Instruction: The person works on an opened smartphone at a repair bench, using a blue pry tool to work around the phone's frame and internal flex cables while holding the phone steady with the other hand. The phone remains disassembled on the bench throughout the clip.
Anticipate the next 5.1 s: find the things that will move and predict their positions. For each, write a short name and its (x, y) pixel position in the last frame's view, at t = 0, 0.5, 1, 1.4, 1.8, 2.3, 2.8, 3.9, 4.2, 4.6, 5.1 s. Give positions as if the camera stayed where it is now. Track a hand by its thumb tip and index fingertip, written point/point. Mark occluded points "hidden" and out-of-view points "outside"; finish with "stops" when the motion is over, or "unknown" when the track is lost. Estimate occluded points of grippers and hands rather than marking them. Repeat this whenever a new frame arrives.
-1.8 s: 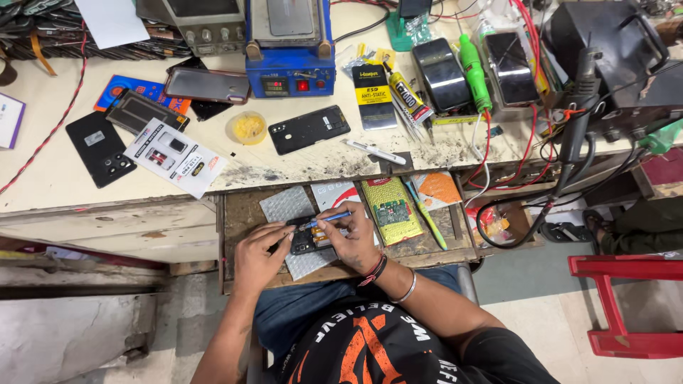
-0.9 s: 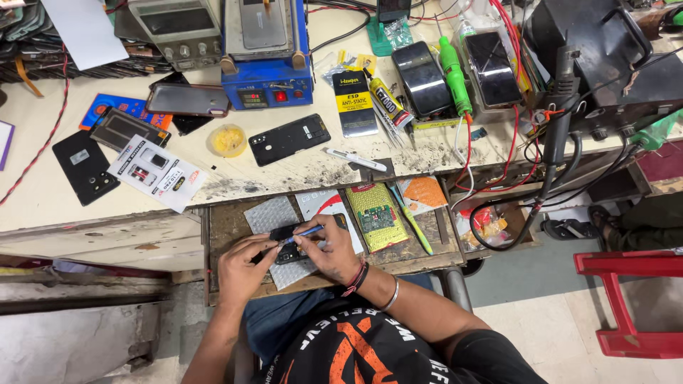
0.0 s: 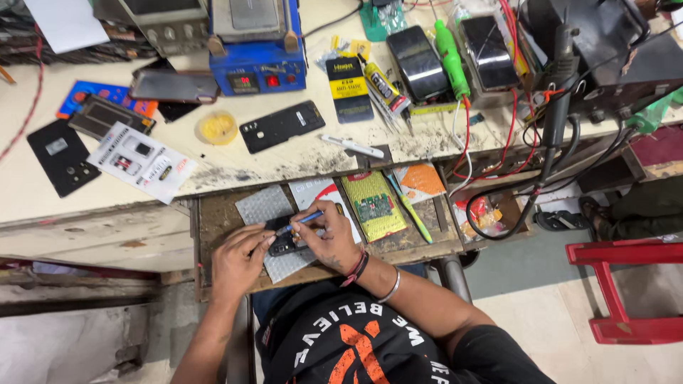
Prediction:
blue precision screwdriver: (301, 222) (301, 224) (299, 231) (300, 236) (300, 238) (299, 238) (328, 226) (304, 206) (300, 205) hidden hidden
opened smartphone with orange flex cables: (295, 233) (301, 231) (304, 228) (308, 230) (308, 229) (309, 229) (311, 233) (321, 237) (318, 235) (316, 237) (309, 243)
left hand: (273, 235)/(271, 228) (275, 234)/(272, 229) (277, 238)/(274, 232) (276, 242)/(274, 237) (275, 245)/(273, 230) (277, 247)/(275, 226) (291, 247)/(271, 215) (289, 239)/(284, 218) (298, 243)/(283, 216) (297, 244)/(277, 214) (285, 245)/(257, 214)
right hand: (296, 224)/(309, 210) (297, 228)/(307, 213) (296, 235)/(307, 220) (296, 240)/(304, 228) (295, 242)/(305, 229) (295, 244)/(303, 229) (321, 231)/(332, 215) (300, 212)/(298, 183) (296, 212)/(292, 185) (287, 219)/(272, 199) (266, 225)/(252, 202)

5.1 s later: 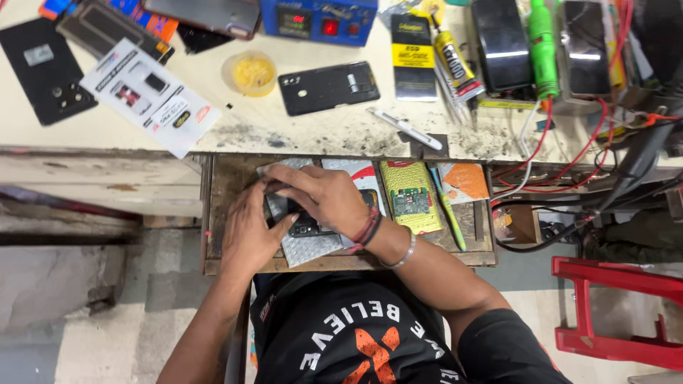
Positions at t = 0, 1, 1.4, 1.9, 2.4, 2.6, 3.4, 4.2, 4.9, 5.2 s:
blue precision screwdriver: hidden hidden hidden hidden hidden hidden outside outside (515, 14) (454, 132)
left hand: (294, 217)/(268, 177) (285, 212)/(258, 175) (284, 212)/(258, 176) (288, 210)/(266, 176) (297, 208)/(276, 175) (299, 206)/(280, 173) (289, 218)/(279, 187) (286, 230)/(276, 201) (289, 216)/(280, 188) (292, 210)/(280, 180)
right hand: (281, 194)/(270, 166) (272, 191)/(260, 160) (272, 191)/(258, 162) (276, 192)/(265, 163) (288, 186)/(278, 158) (293, 185)/(283, 158) outside outside (493, 19)/(476, 32) (452, 118)/(437, 123)

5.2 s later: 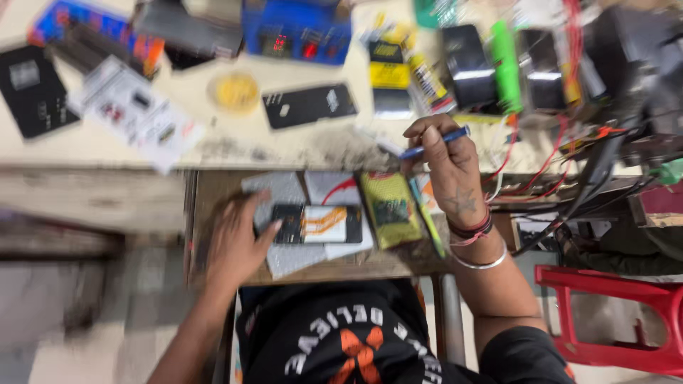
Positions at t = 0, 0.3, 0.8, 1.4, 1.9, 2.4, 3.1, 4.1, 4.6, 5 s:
blue precision screwdriver: (429, 145) (348, 193) (339, 196) (335, 193) (309, 212) (294, 207) (286, 204) (294, 210) (298, 215) (299, 215)
opened smartphone with orange flex cables: (316, 224) (321, 226) (317, 228) (312, 229) (312, 229) (312, 229) (292, 230) (309, 233) stops
left hand: (277, 223)/(265, 193) (273, 219)/(263, 193) (273, 230)/(283, 205) (275, 224)/(278, 207) (270, 224)/(269, 215) (258, 221)/(255, 214) (261, 215)/(254, 207) (261, 220)/(259, 212) (263, 225)/(263, 217) (279, 234)/(267, 207)
right hand: (427, 132)/(413, 137) (345, 197)/(347, 187) (336, 198)/(338, 191) (332, 196)/(331, 190) (311, 214)/(308, 209) (294, 210)/(292, 206) (283, 211)/(283, 207) (290, 217)/(289, 211) (294, 222)/(292, 214) (299, 219)/(299, 211)

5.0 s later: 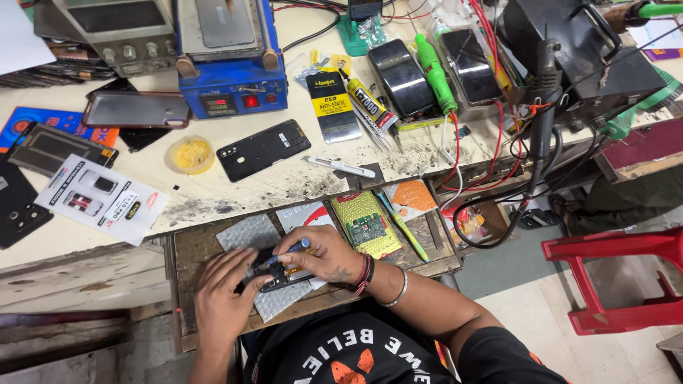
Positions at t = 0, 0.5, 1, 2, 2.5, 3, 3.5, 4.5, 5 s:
blue precision screwdriver: (284, 254) (309, 224) (310, 235) (312, 251) (297, 230) (339, 211) (387, 210) (367, 233) (365, 230)
left hand: (270, 277)/(253, 253) (286, 298)/(263, 243) (288, 290)/(263, 243) (304, 293)/(273, 241) (304, 290)/(267, 234) (304, 291)/(276, 238) (299, 290)/(275, 243) stops
right hand: (285, 258)/(284, 251) (306, 229)/(314, 199) (309, 236)/(315, 205) (313, 250)/(314, 225) (298, 230)/(297, 204) (340, 211)/(351, 182) (384, 212)/(403, 185) (371, 233)/(365, 217) (364, 233)/(360, 210)

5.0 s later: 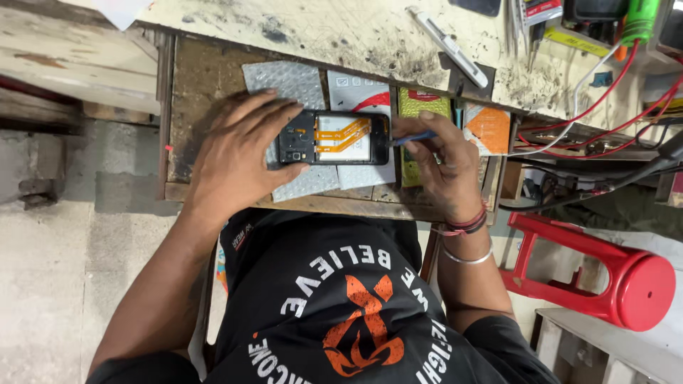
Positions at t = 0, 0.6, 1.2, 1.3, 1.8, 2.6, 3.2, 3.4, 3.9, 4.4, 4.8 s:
blue precision screwdriver: (412, 139) (415, 135) (413, 134) (411, 135) (412, 133) (409, 130) (448, 88) (461, 0) outside (394, 75) (330, 110)
opened smartphone with orange flex cables: (333, 138) (334, 138) (333, 137) (333, 137) (334, 137) (331, 135) (331, 135) (331, 136) (332, 135) (331, 132) (320, 131)
left hand: (306, 170)/(297, 106) (303, 167)/(296, 104) (301, 166)/(295, 102) (302, 165)/(295, 102) (303, 164)/(296, 101) (299, 161)/(296, 100) (300, 163)/(296, 104) (301, 162)/(297, 102) (303, 162)/(298, 102) (306, 146)/(297, 95) (300, 132)/(291, 110)
right hand: (406, 141)/(422, 113) (404, 139)/(425, 108) (398, 140)/(424, 104) (398, 140)/(422, 106) (397, 140)/(423, 103) (394, 138)/(418, 105) (427, 90)/(468, 71) outside outside (377, 71)/(397, 61) (328, 111)/(344, 97)

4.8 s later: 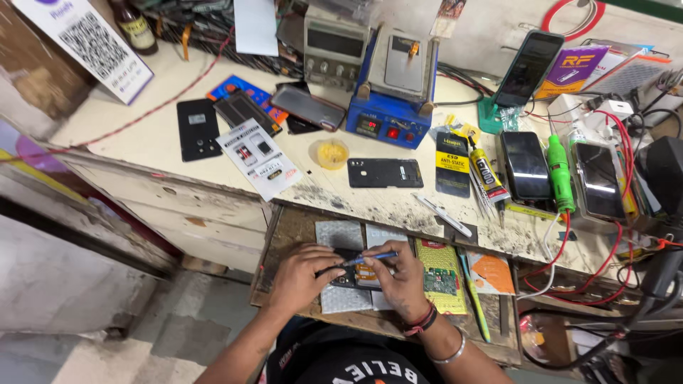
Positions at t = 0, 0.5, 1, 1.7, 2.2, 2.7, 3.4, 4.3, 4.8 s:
blue precision screwdriver: (370, 258) (354, 259) (353, 263) (419, 270) (457, 299) (444, 300) (418, 302) (423, 299) (420, 297)
left hand: (348, 271)/(343, 256) (335, 263)/(333, 256) (335, 265)/(330, 257) (343, 297)/(342, 246) (349, 305)/(346, 252) stops
right hand: (369, 259)/(380, 249) (356, 262)/(362, 255) (348, 268)/(354, 259) (414, 271)/(440, 252) (453, 297)/(485, 285) (437, 297)/(465, 281) (423, 306)/(422, 289) (418, 302)/(429, 277) (413, 301)/(423, 275)

